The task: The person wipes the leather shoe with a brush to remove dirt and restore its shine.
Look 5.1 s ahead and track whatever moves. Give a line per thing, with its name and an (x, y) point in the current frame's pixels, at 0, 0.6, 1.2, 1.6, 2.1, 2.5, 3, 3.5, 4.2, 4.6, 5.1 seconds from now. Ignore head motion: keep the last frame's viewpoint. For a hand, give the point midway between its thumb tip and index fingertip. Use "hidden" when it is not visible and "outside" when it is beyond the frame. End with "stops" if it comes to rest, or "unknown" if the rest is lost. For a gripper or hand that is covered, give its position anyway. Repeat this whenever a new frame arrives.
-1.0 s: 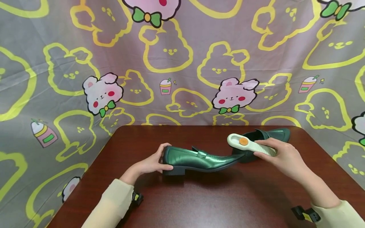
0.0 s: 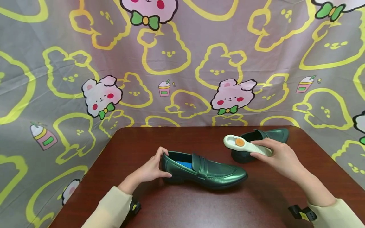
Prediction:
pale green shoe brush with orange button: (247, 146) (246, 146) (242, 147) (233, 149) (217, 158) (212, 149) (212, 155) (216, 180) (216, 170) (213, 162) (208, 162)
right hand: (251, 150) (251, 149) (246, 151) (238, 152) (221, 159) (216, 152) (216, 159) (220, 180) (220, 171) (218, 163) (212, 164)

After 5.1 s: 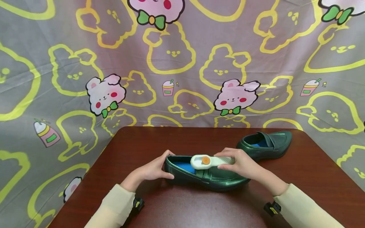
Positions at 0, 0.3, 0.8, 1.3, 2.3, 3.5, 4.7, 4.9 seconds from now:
pale green shoe brush with orange button: (212, 161) (219, 153) (223, 157) (222, 157) (223, 178) (231, 162) (233, 161) (233, 167)
right hand: (216, 164) (222, 157) (227, 160) (227, 161) (227, 177) (235, 164) (238, 164) (238, 169)

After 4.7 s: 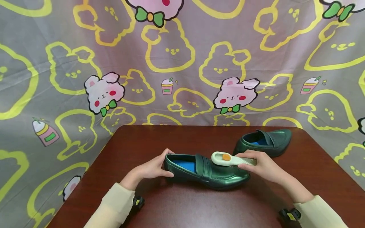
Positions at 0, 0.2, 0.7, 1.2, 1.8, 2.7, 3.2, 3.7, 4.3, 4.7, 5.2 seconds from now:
pale green shoe brush with orange button: (233, 160) (232, 165) (231, 180) (235, 180) (245, 163) (238, 164) (243, 154) (250, 158) (258, 163) (257, 175) (251, 175)
right hand: (237, 162) (238, 167) (237, 179) (240, 180) (249, 166) (242, 165) (247, 158) (254, 162) (262, 167) (264, 176) (257, 177)

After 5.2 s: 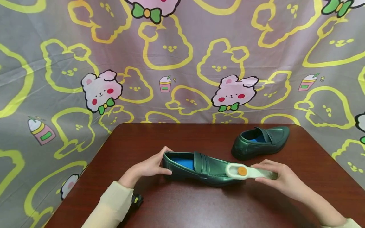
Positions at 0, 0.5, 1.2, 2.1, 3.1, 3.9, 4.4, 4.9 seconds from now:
green leather loafer: (204, 168) (204, 168) (204, 168) (205, 168) (204, 168) (205, 171) (206, 174) (209, 175)
pale green shoe brush with orange button: (249, 172) (242, 168) (261, 167) (257, 158) (256, 158) (257, 156) (260, 157) (263, 156)
left hand: (172, 163) (172, 163) (173, 163) (172, 158) (177, 155) (176, 167) (177, 171) (182, 165)
right hand: (254, 174) (248, 170) (266, 170) (261, 161) (261, 161) (263, 159) (265, 160) (268, 159)

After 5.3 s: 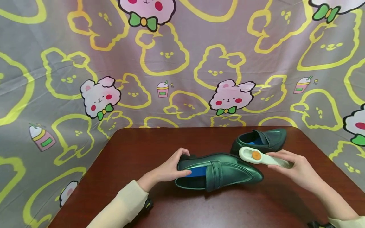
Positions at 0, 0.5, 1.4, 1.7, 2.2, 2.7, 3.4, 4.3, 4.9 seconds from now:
pale green shoe brush with orange button: (263, 158) (263, 159) (259, 158) (259, 158) (254, 158) (222, 155) (189, 160) (193, 156) (198, 158)
left hand: (190, 164) (186, 170) (180, 177) (181, 176) (179, 174) (181, 168) (183, 169) (182, 172) (180, 171)
right hand: (268, 161) (268, 162) (265, 161) (264, 161) (259, 161) (227, 157) (195, 163) (197, 161) (203, 161)

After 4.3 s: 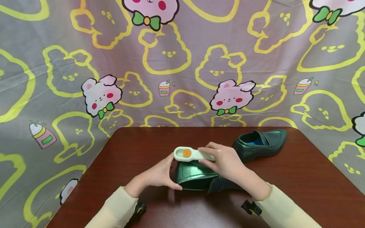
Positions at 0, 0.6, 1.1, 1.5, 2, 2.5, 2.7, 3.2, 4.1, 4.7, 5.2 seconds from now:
green leather loafer: (213, 176) (215, 176) (215, 178) (216, 175) (216, 175) (215, 182) (216, 176) (214, 183) (215, 177) (216, 179) (214, 184)
pale green shoe brush with orange button: (194, 155) (199, 157) (200, 168) (205, 157) (208, 155) (203, 173) (208, 158) (205, 174) (208, 163) (213, 168) (219, 172)
right hand: (198, 159) (204, 159) (206, 168) (210, 160) (213, 158) (209, 172) (213, 160) (211, 173) (214, 165) (220, 170) (225, 173)

